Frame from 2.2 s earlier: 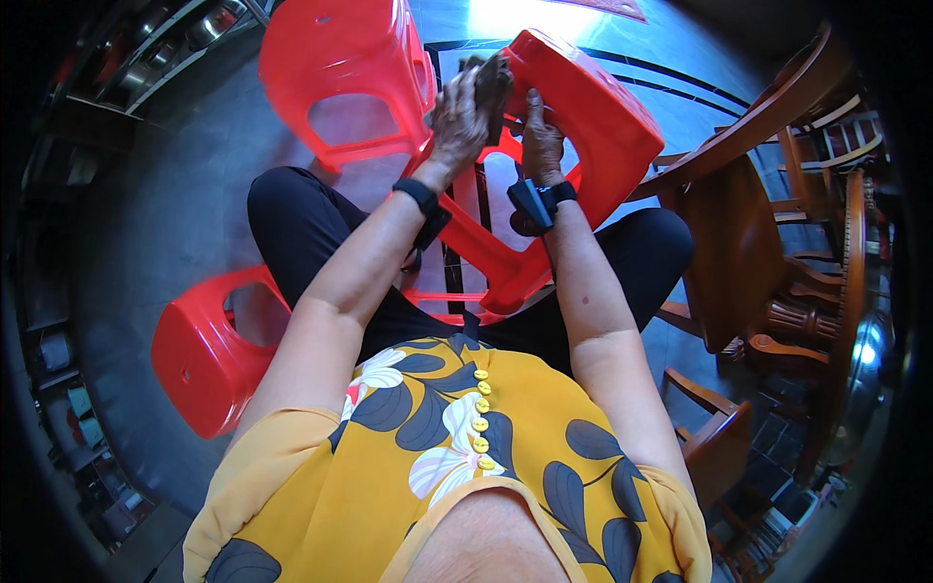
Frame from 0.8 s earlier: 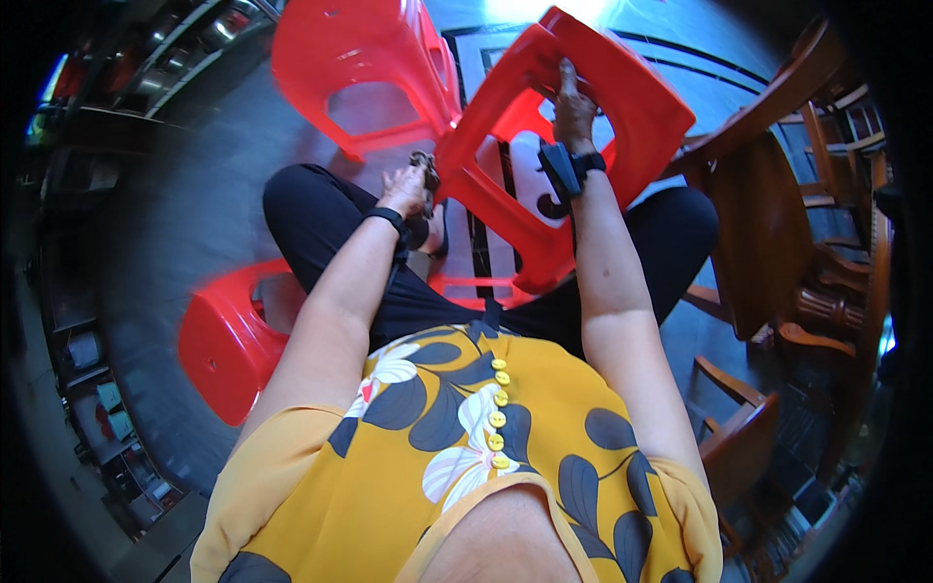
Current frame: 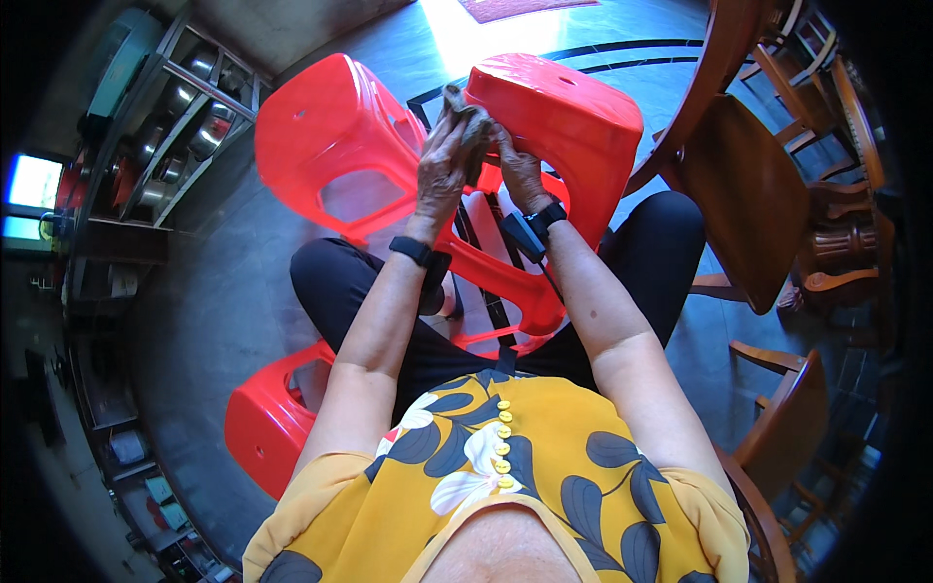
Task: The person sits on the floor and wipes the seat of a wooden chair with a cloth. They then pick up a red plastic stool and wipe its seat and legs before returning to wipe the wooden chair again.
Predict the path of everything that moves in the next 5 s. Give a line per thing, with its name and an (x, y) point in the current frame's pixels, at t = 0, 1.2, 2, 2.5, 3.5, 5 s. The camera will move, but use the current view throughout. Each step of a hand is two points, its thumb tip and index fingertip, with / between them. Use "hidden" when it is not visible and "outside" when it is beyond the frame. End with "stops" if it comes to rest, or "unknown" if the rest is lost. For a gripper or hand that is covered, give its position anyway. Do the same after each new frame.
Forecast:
red plastic stool: (542, 160) (540, 161) (540, 171) (542, 165) (539, 161) (514, 136)
gray-brown cloth: (466, 128) (473, 140) (518, 131) (459, 144) (459, 85) (470, 195)
left hand: (474, 144)/(474, 113) (485, 157)/(484, 130) (530, 158)/(545, 143) (456, 144)/(452, 121) (457, 85)/(463, 75) (465, 197)/(455, 181)
right hand: (499, 128)/(495, 118) (556, 142)/(524, 132) (564, 148)/(539, 138) (553, 140)/(535, 126) (553, 149)/(530, 137) (539, 129)/(514, 121)

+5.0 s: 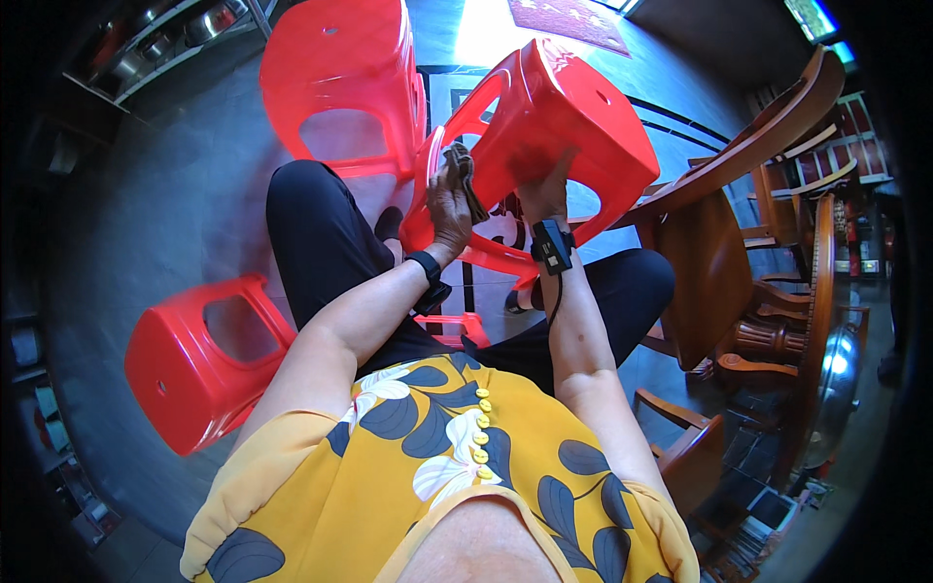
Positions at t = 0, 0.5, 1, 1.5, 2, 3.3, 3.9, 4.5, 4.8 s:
red plastic stool: (536, 143) (544, 153) (554, 155) (555, 156) (567, 151) (565, 151) (553, 168) (549, 158) (540, 146)
gray-brown cloth: (464, 178) (507, 171) (441, 201) (454, 144) (460, 183) (520, 164) (487, 59) (460, 72) (444, 72)
left hand: (458, 178)/(454, 159) (526, 194)/(518, 159) (434, 195)/(441, 178) (451, 150)/(458, 133) (457, 173)/(471, 159) (537, 206)/(546, 176) (495, 43)/(493, 63) (465, 44)/(473, 52) (448, 47)/(451, 55)
right hand: (566, 147)/(539, 129) (614, 167)/(578, 139) (605, 160)/(579, 138) (607, 172)/(586, 152) (607, 168)/(579, 144) (588, 193)/(552, 165) (569, 204)/(536, 181) (590, 192)/(556, 167) (591, 182)/(555, 161)

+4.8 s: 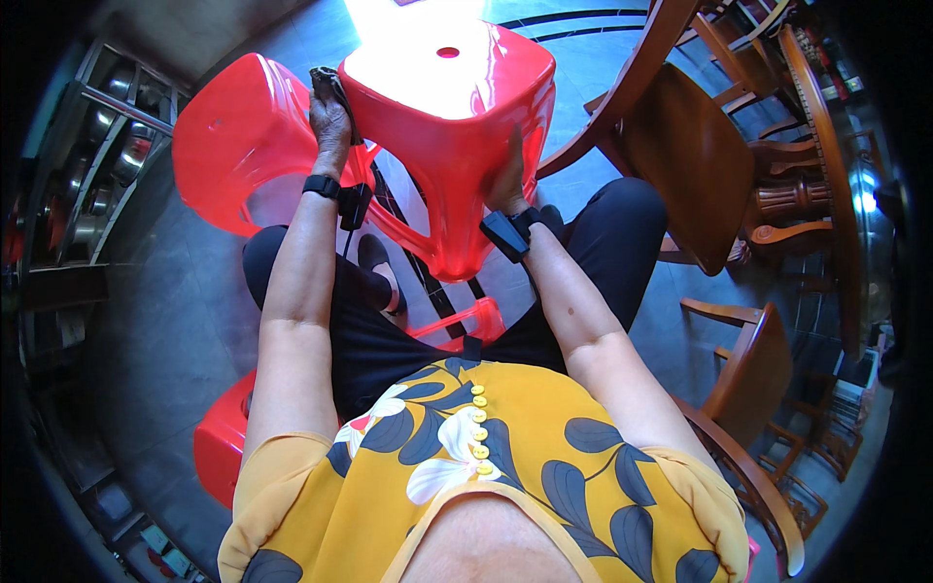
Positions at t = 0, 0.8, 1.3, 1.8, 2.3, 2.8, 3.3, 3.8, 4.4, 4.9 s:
gray-brown cloth: (334, 99) (342, 100) (369, 132) (369, 106) (399, 70) (395, 55) (380, 148) (383, 137) (372, 134) (373, 128)
left hand: (321, 77)/(332, 79) (325, 79)/(336, 77) (349, 113)/(354, 112) (346, 95)/(369, 87) (404, 63)/(406, 55) (413, 53)/(414, 46) (380, 140)/(363, 127) (368, 133)/(384, 122) (360, 128)/(373, 124) (400, 146)/(371, 123)
right hand: (523, 129)/(479, 126) (524, 113)/(504, 104) (530, 128)/(531, 116) (541, 93)/(572, 95) (523, 100)/(552, 100) (523, 101)/(550, 102) (529, 93)/(553, 96) (428, 195)/(439, 197) (442, 165)/(433, 156) (454, 114)/(445, 109)

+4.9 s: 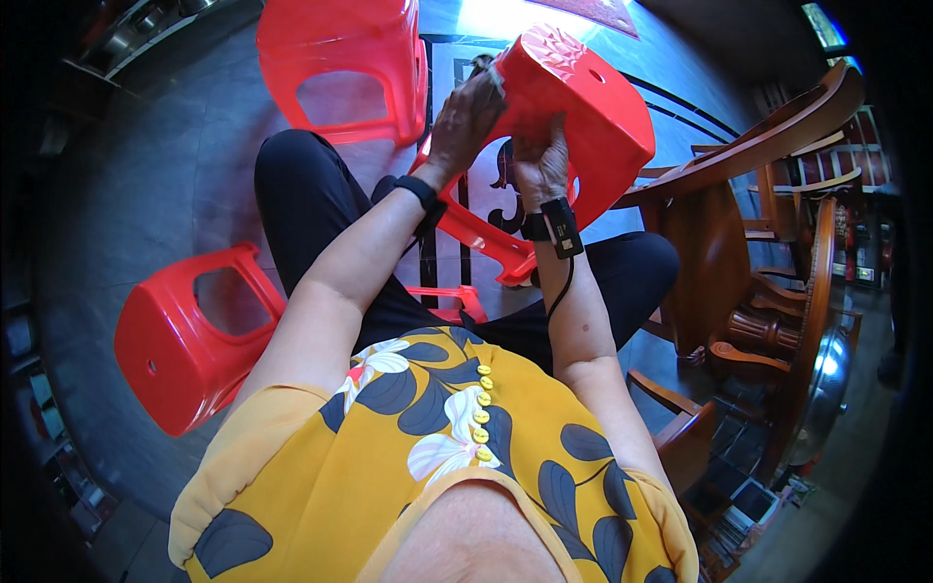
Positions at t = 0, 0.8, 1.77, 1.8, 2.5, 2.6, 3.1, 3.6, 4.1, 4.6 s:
red plastic stool: (561, 134) (551, 137) (557, 133) (557, 133) (539, 133) (539, 133) (521, 130) (505, 138) (531, 152) (531, 152)
gray-brown cloth: (484, 85) (492, 81) (460, 110) (466, 104) (448, 110) (446, 109) (418, 123) (378, 126) (484, 94) (530, 123)
left hand: (496, 113)/(487, 79) (506, 100)/(489, 68) (465, 118)/(459, 107) (479, 116)/(473, 101) (457, 122)/(461, 117) (458, 124)/(461, 121) (426, 126)/(426, 117) (368, 118)/(367, 110) (469, 89)/(478, 80) (520, 108)/(519, 87)
right hand: (563, 116)/(551, 107) (572, 102)/(557, 94) (564, 105)/(550, 95) (562, 107)/(548, 97) (491, 128)/(479, 113) (490, 128)/(474, 111) (462, 149)/(452, 140) (435, 164)/(427, 161) (548, 98)/(539, 88) (569, 103)/(551, 96)

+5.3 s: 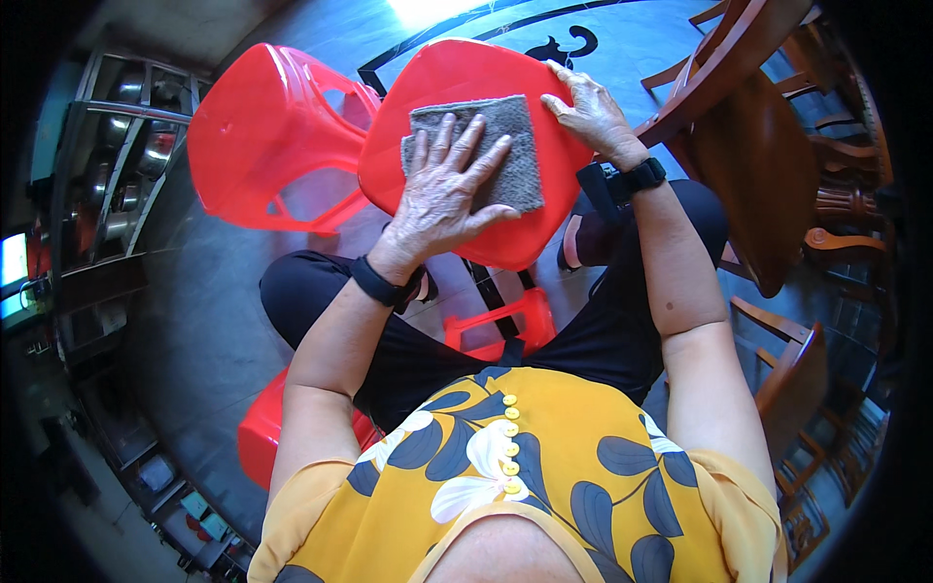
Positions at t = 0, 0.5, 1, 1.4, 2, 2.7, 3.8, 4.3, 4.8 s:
gray-brown cloth: (475, 154) (432, 136) (515, 184) (431, 125) (512, 195) (509, 68) (509, 75) (396, 157) (510, 221)
left hand: (519, 216)/(510, 142) (445, 171)/(452, 129) (531, 235)/(558, 193) (428, 147)/(442, 113) (507, 239)/(544, 197) (520, 99)/(538, 65) (509, 100)/(536, 67) (399, 189)/(429, 149) (462, 223)/(487, 192)
right hand: (545, 91)/(554, 63) (532, 95)/(542, 63) (540, 79)/(535, 59) (539, 79)/(531, 60) (541, 72)/(531, 58) (565, 67)/(558, 52) (565, 65)/(563, 59) (553, 70)/(548, 88) (553, 69)/(546, 81)

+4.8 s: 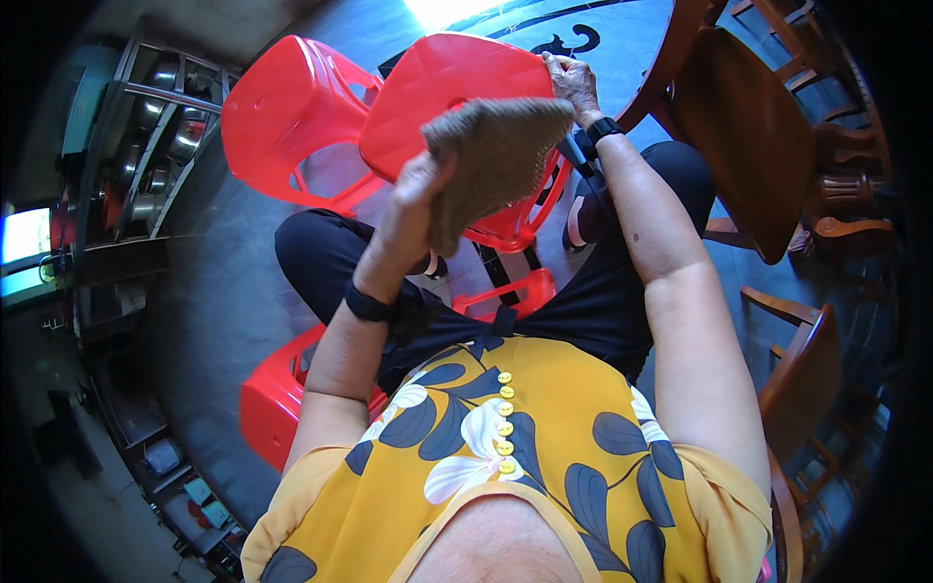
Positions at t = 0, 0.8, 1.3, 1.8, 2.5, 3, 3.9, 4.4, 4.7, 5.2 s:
gray-brown cloth: (493, 160) (418, 143) (486, 173) (403, 73) (413, 54) (485, 180) (501, 160) (513, 56) (444, 41) (375, 106)
left hand: (449, 157)/(475, 140) (439, 181)/(445, 156) (499, 211)/(515, 181) (426, 104)/(443, 79) (420, 74)/(432, 52) (461, 204)/(501, 183) (481, 189)/(524, 169) (538, 74)/(544, 57) (467, 44)/(463, 34) (385, 122)/(381, 101)
right hand: (544, 53)/(541, 66) (541, 58)/(539, 73) (542, 56)/(544, 74) (541, 57)/(541, 69) (541, 57)/(540, 76) (539, 58)/(538, 77) (548, 64)/(550, 58) (555, 71)/(557, 55) (559, 59)/(554, 80) (559, 55)/(552, 66)

